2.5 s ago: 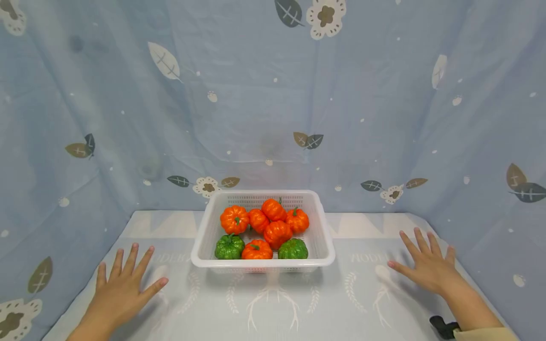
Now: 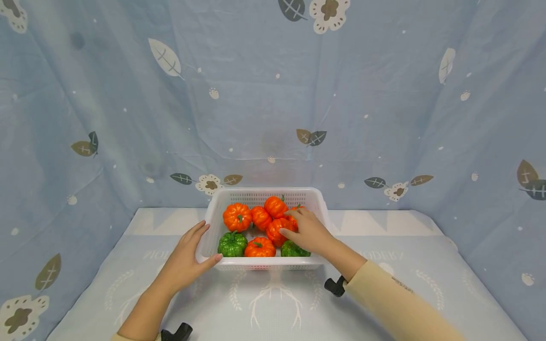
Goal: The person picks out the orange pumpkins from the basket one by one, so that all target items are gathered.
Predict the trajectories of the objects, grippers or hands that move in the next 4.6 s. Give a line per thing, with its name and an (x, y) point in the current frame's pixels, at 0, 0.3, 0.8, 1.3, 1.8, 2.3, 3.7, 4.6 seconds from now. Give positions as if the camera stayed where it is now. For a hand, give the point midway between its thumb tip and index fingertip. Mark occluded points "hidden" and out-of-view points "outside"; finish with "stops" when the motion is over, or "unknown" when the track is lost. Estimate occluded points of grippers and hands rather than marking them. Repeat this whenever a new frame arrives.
orange toy pumpkin: (279, 231) (279, 231) (279, 230) (282, 227) (297, 216) (332, 207) (352, 219) (352, 223)
right hand: (280, 222) (276, 225) (276, 225) (280, 221) (296, 211) (332, 206) (354, 217) (356, 225)

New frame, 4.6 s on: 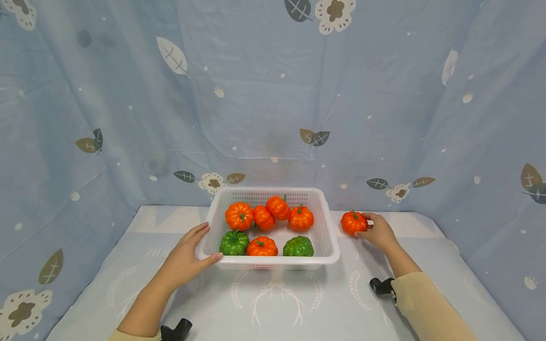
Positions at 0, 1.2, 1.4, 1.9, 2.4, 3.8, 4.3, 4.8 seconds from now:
orange toy pumpkin: (300, 218) (300, 218) (300, 218) (300, 218) (300, 218) (301, 218) (328, 205) (371, 207)
right hand: (358, 225) (337, 208) (324, 207) (298, 210) (292, 212) (293, 218) (322, 202) (367, 202)

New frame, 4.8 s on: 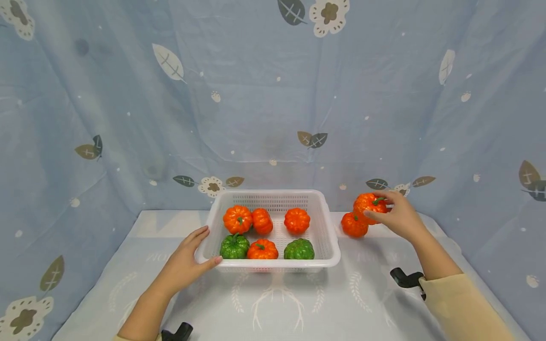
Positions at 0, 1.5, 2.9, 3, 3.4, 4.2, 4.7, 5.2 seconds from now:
orange toy pumpkin: (369, 208) (383, 225) stops
orange toy pumpkin: (297, 221) (297, 221) (297, 221) (297, 221) (297, 221) (300, 224) (301, 225) (311, 216)
right hand: (366, 203) (382, 218) (309, 209) (305, 211) (296, 213) (293, 218) (295, 219) (309, 209)

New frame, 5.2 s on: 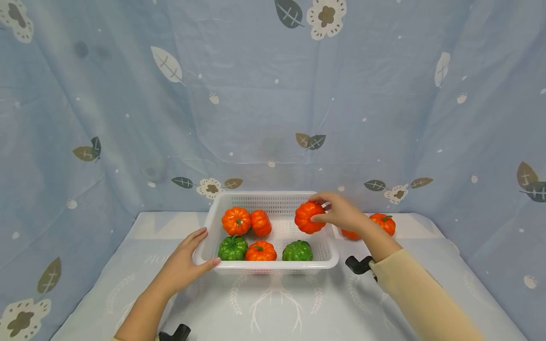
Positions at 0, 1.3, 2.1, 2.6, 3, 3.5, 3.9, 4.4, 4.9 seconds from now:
orange toy pumpkin: (310, 217) (409, 219) (412, 225) (411, 229) (412, 232) (411, 225) (408, 226) stops
right hand: (307, 211) (410, 215) (413, 219) (414, 223) (414, 229) (413, 226) (411, 227) (412, 226) (417, 217)

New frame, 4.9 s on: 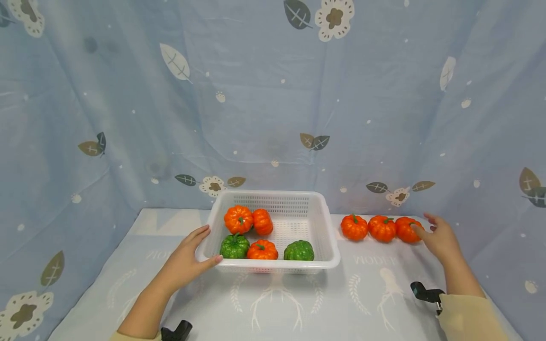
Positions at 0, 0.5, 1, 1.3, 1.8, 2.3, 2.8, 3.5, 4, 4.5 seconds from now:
orange toy pumpkin: (262, 251) (262, 251) (262, 251) (262, 251) (262, 251) (262, 251) (262, 251) (265, 245) (277, 228) (313, 224)
right hand: (418, 219) (391, 206) (328, 213) (297, 221) (269, 236) (262, 242) (262, 250) (266, 243) (282, 226) (317, 222)

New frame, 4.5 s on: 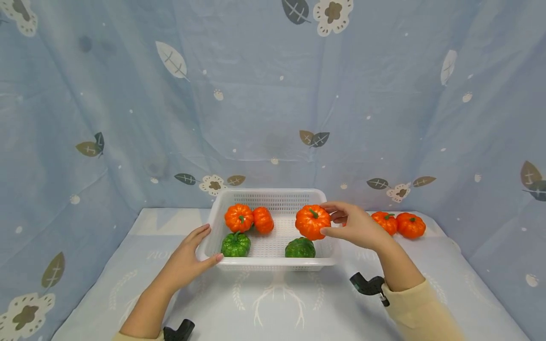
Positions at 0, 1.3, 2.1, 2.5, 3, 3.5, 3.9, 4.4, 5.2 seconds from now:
orange toy pumpkin: (313, 222) (363, 243) (363, 249) stops
right hand: (318, 220) (369, 243) (368, 248) (369, 248) (370, 246) (360, 229) (331, 219) (292, 214) (267, 210)

